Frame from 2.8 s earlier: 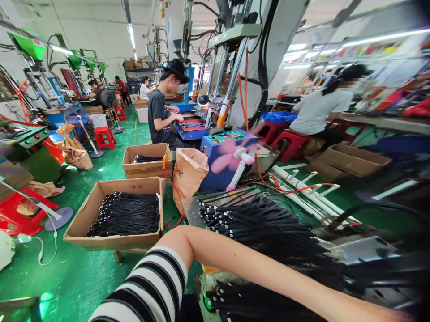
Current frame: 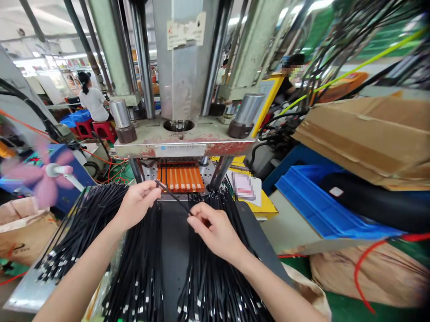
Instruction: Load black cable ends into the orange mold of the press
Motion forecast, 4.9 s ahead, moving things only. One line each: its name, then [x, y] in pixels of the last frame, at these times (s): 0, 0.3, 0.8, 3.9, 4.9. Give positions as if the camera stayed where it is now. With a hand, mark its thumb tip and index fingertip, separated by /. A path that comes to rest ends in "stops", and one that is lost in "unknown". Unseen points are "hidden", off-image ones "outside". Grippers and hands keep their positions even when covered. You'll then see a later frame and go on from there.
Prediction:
pair of black cables: [176, 199] [171, 194] [196, 161] hidden hidden
pair of black cables: hidden hidden hidden [177, 206] [190, 172]
left hand: [162, 191]/[161, 196] [175, 180]/[177, 184] [187, 159]/[191, 153] [175, 189]/[171, 198] [201, 160]/[195, 164]
right hand: [189, 216]/[194, 222] [174, 213]/[168, 213] [172, 179]/[171, 180] [173, 204]/[177, 211] [185, 196]/[185, 201]

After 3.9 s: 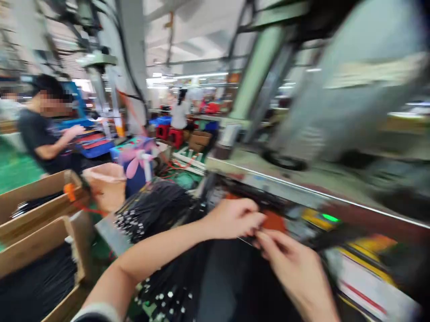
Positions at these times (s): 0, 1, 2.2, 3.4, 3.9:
pair of black cables: [255, 238] [289, 213] [266, 212] [284, 214] hidden
pair of black cables: hidden hidden hidden [270, 238] [289, 229]
left hand: [268, 220]/[258, 226] [330, 210]/[310, 208] [271, 215]/[272, 209] [239, 213]/[231, 214] [335, 215]/[313, 221]
right hand: [257, 234]/[254, 244] [267, 234]/[264, 239] [275, 205]/[269, 203] [277, 256]/[271, 261] [265, 247]/[268, 258]

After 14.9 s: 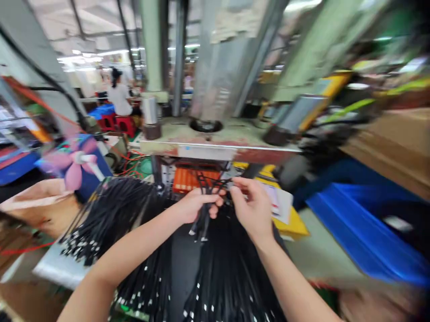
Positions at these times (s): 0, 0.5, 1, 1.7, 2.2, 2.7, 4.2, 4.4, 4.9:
bunch of black cables: [205, 206] [201, 224] [107, 176] hidden hidden hidden hidden hidden hidden
pair of black cables: hidden hidden hidden [239, 225] [215, 221] [206, 187] [182, 184] [186, 179] [186, 173]
left hand: [226, 198]/[224, 197] [214, 240]/[208, 242] [121, 183]/[106, 173] [160, 202]/[154, 202] [178, 196]/[176, 201] [214, 165]/[210, 171] [192, 165]/[192, 163] [186, 175]/[185, 168] [174, 203]/[171, 205]
right hand: [232, 192]/[230, 185] [345, 272]/[329, 271] [251, 250]/[249, 250] [238, 239]/[234, 235] [214, 234]/[208, 239] [192, 210]/[191, 214] [187, 177]/[188, 178] [214, 188]/[214, 189] [243, 218]/[246, 224]

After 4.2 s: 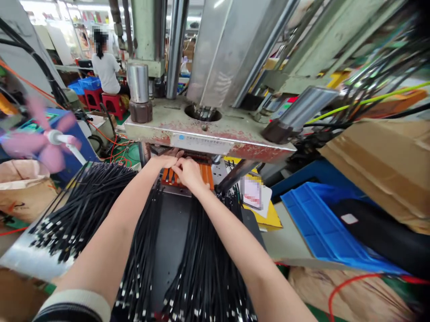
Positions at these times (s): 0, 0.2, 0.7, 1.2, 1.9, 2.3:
pair of black cables: [169, 175] [173, 171] [174, 164] stops
pair of black cables: hidden hidden hidden [204, 197] [185, 171] [182, 179]
left hand: [181, 155]/[181, 153] [173, 166]/[173, 158] [159, 195]/[156, 197] [233, 184]/[215, 180] [181, 180]/[183, 181] [179, 194]/[186, 179]
right hand: [175, 168]/[175, 169] [201, 181]/[201, 182] [226, 211]/[228, 217] [202, 199]/[198, 208] [182, 159]/[181, 163] [185, 164]/[180, 160]

